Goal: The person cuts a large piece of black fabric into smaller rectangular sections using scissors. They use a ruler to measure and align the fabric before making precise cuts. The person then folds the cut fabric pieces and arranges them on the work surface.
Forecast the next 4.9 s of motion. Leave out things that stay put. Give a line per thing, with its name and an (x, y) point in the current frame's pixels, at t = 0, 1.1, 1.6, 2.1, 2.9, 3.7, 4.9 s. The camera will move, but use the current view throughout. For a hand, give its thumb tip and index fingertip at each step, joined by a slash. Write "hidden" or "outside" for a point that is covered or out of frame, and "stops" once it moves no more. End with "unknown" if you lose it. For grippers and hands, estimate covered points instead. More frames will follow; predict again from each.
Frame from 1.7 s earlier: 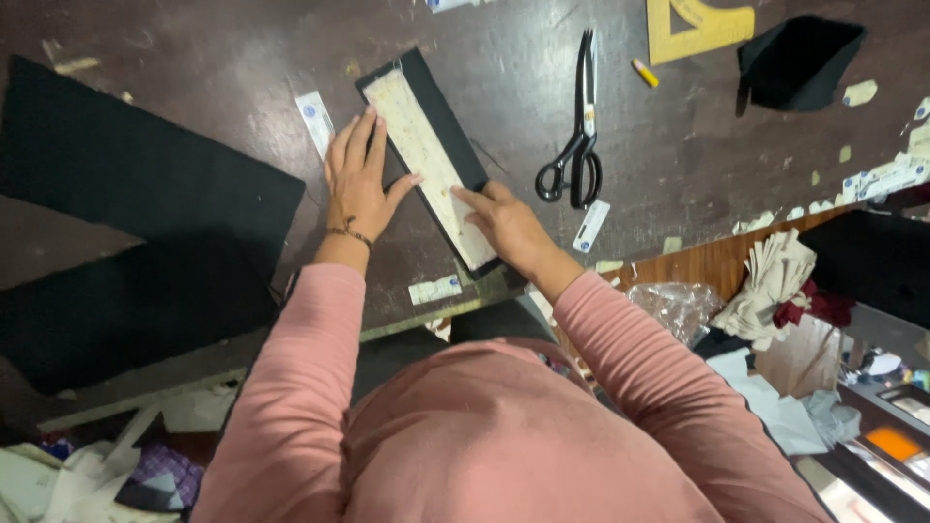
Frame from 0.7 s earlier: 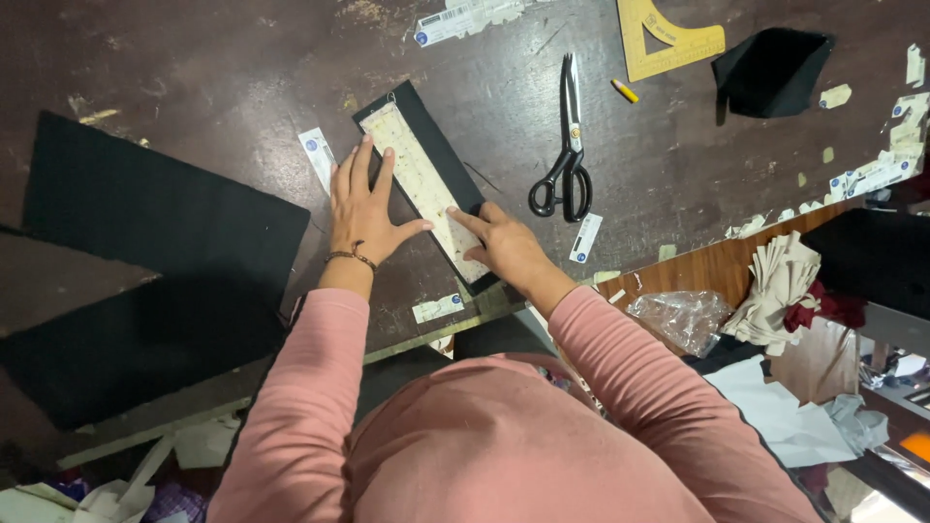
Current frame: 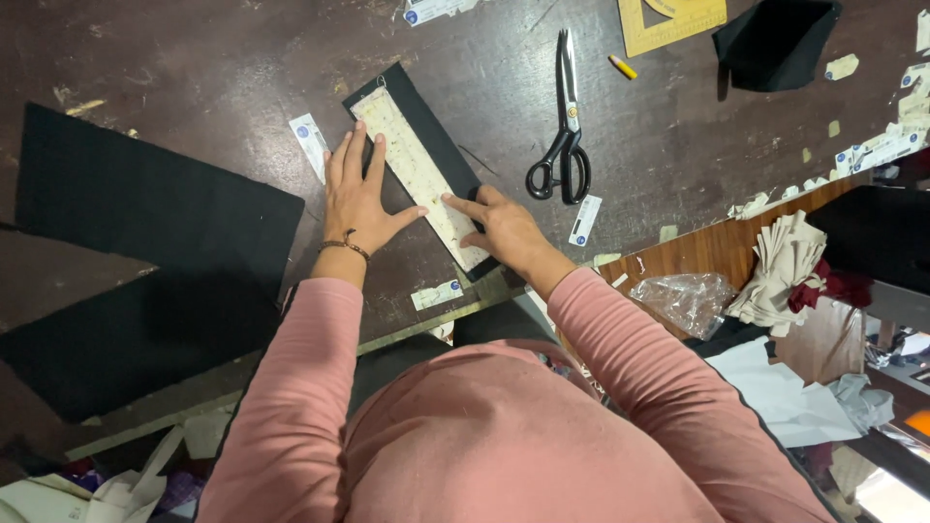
black-handled tailor scissors: (568, 128) (568, 128) (569, 127) (574, 292) (548, 288) (542, 286) (528, 268)
left hand: (427, 211)/(383, 138) (440, 230)/(387, 142) stops
right hand: (464, 244)/(448, 197) (466, 238)/(454, 202) (541, 183)/(577, 166) (576, 339)/(588, 314) (551, 339)/(568, 323) (543, 333)/(565, 323) (521, 309)/(550, 307)

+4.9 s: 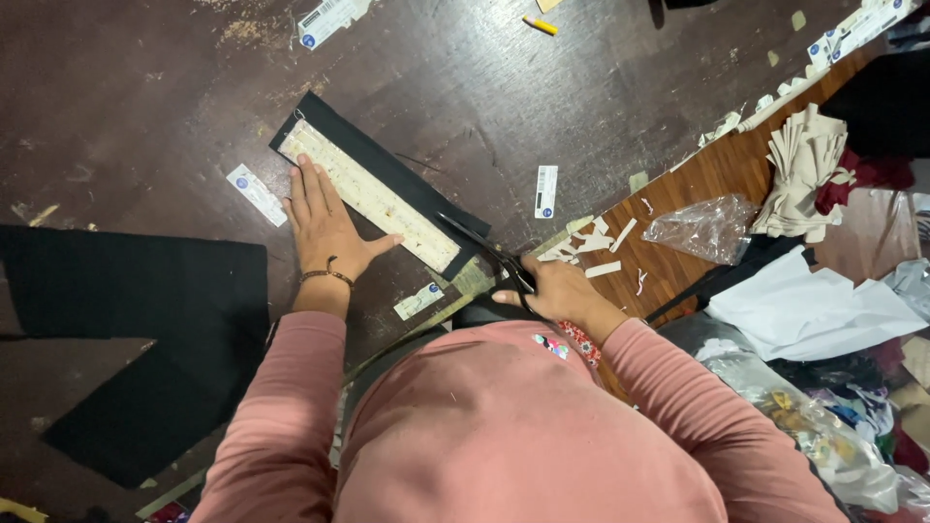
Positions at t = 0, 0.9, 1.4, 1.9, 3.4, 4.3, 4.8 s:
black-handled tailor scissors: (496, 256) (475, 239) (456, 225) (438, 209) (390, 173) (362, 147) (432, 47)
right hand: (497, 298)/(530, 287) (479, 285)/(516, 273) (458, 268)/(496, 256) (458, 261)/(481, 244) (427, 224)/(435, 205) (392, 190)/(403, 173) (445, 126)/(454, 99)

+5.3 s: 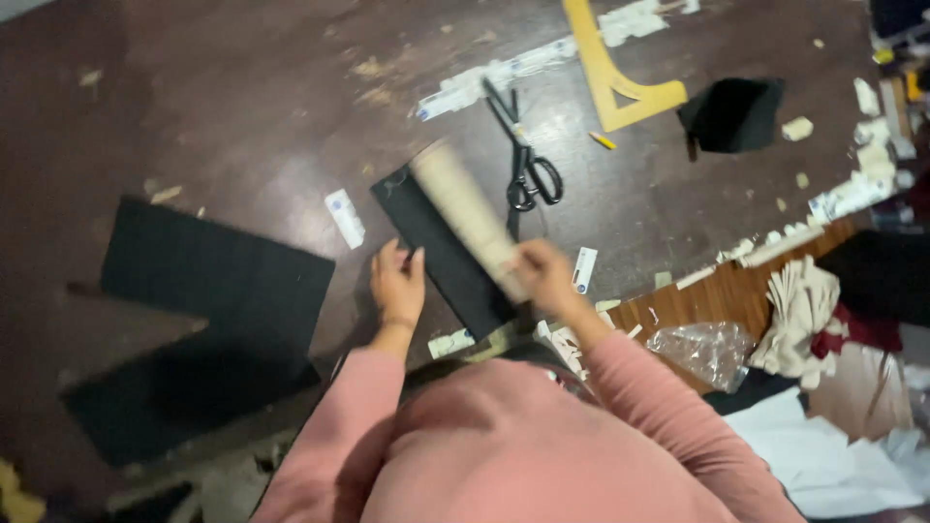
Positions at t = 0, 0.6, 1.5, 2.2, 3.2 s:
cream rectangular ruler template: (471, 218) (605, 176) stops
black fabric rectangle with center crease: (443, 254) (474, 273) (494, 314) (445, 323) (450, 333)
left hand: (422, 251)/(398, 241) (462, 284)/(443, 257) (480, 358)/(473, 350) (451, 374)/(399, 366) (389, 376)/(386, 358)
right hand: (514, 257)/(513, 250) (481, 222)/(461, 223) (512, 315)/(504, 299) (452, 344)/(452, 328) (489, 307)/(482, 292)

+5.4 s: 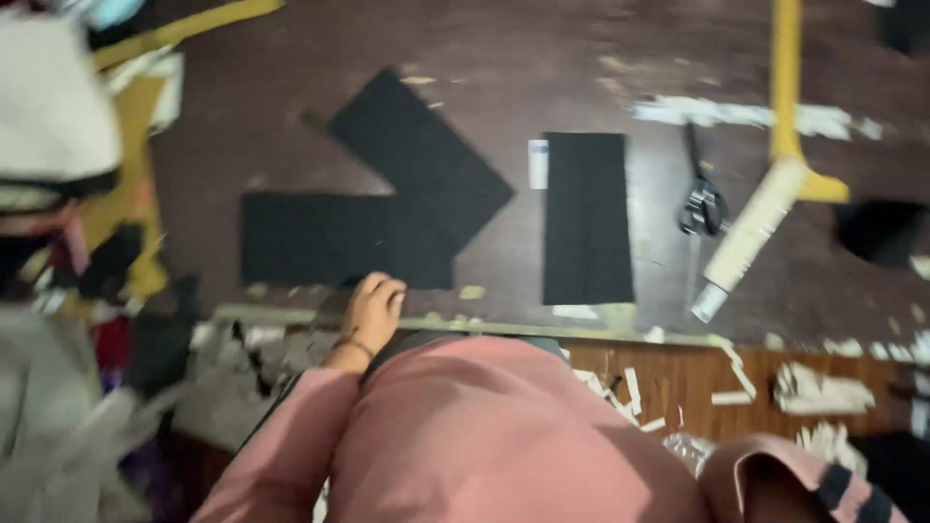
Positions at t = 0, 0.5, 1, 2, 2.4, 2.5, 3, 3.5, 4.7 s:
black fabric rectangle with center crease: (587, 218) (587, 218) (587, 218) (587, 218) (587, 218) (587, 218) (587, 218) (568, 211) (557, 205)
stack of black fabric rectangles: (346, 241) (352, 242) (351, 241) (350, 268) (390, 259) (390, 254) (388, 256) (387, 254) (410, 236)
plain black fabric rectangle: (421, 157) (421, 157) (421, 157) (469, 157) (469, 113) (463, 112) hidden hidden hidden
left hand: (398, 293)/(400, 288) (291, 245)/(264, 245) (266, 237)/(248, 240) (298, 303)/(278, 310) (351, 336)/(341, 329) (355, 318)/(345, 325) (351, 332)/(340, 316) (339, 328)/(295, 328) (390, 273)/(385, 277)

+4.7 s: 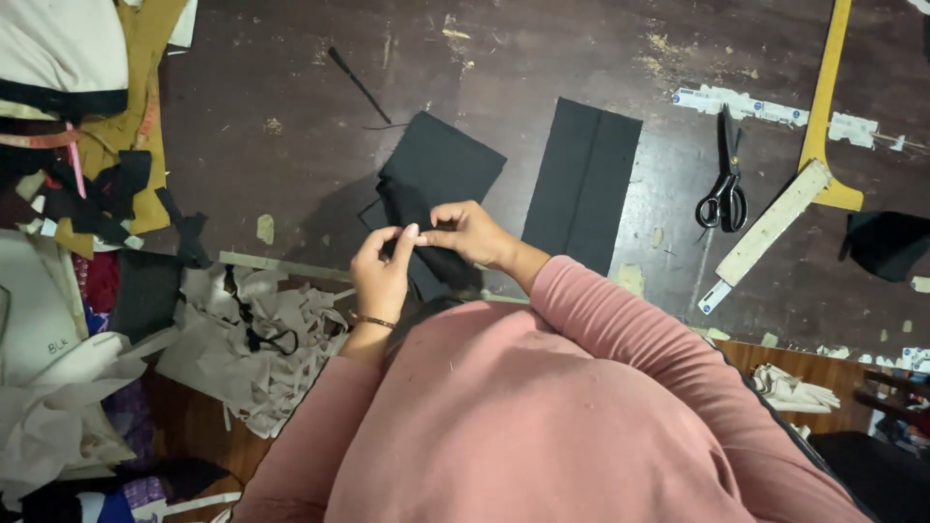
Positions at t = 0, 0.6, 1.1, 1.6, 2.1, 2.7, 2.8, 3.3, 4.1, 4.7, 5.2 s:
stack of black fabric rectangles: (436, 196) (437, 196) (433, 198) (435, 189) (435, 184) (445, 181) stops
left hand: (412, 231)/(405, 235) (408, 239)/(403, 248) (404, 235)/(400, 253) (410, 237)/(406, 211) (438, 210)/(386, 201) (449, 207)/(397, 187) (449, 208)/(396, 188) (448, 212)/(397, 195) (441, 217)/(394, 197) (449, 218)/(402, 195) (450, 224)/(397, 202)
right hand: (419, 241)/(433, 237) (427, 234)/(442, 237) (443, 205)/(434, 180) (430, 206)/(439, 196) (433, 235)/(443, 212) (472, 202)/(474, 201) (471, 202)/(473, 199) (462, 211)/(467, 209) (451, 222)/(458, 203) (468, 213)/(467, 209) (468, 212)/(468, 204)

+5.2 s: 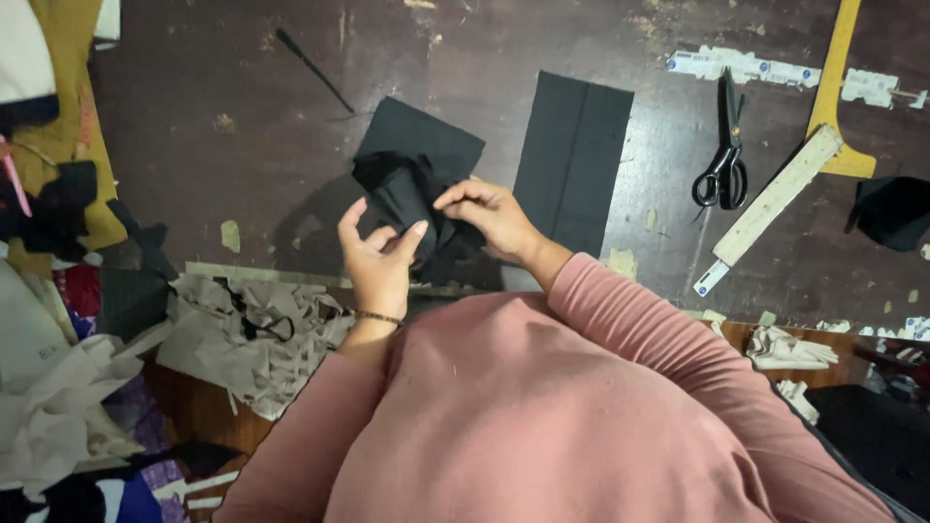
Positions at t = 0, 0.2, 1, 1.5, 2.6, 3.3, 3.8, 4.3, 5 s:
stack of black fabric rectangles: (417, 177) (417, 178) (417, 175) (417, 175) (421, 170) (421, 170) (419, 174) (419, 175) (450, 164)
left hand: (421, 226)/(363, 205) (425, 219)/(374, 202) (419, 228)/(375, 212) (415, 230)/(376, 217) (429, 211)/(421, 213) (425, 211)/(414, 213) (418, 215)/(413, 222) (421, 215)/(415, 226) (368, 242)/(377, 233)
right hand: (439, 214)/(439, 204) (430, 235)/(438, 211) (444, 208)/(445, 207) (435, 211)/(443, 210) (435, 215)/(442, 198) (438, 212)/(440, 205) (445, 200)/(446, 202) (440, 204)/(441, 206) (489, 169)/(486, 146)

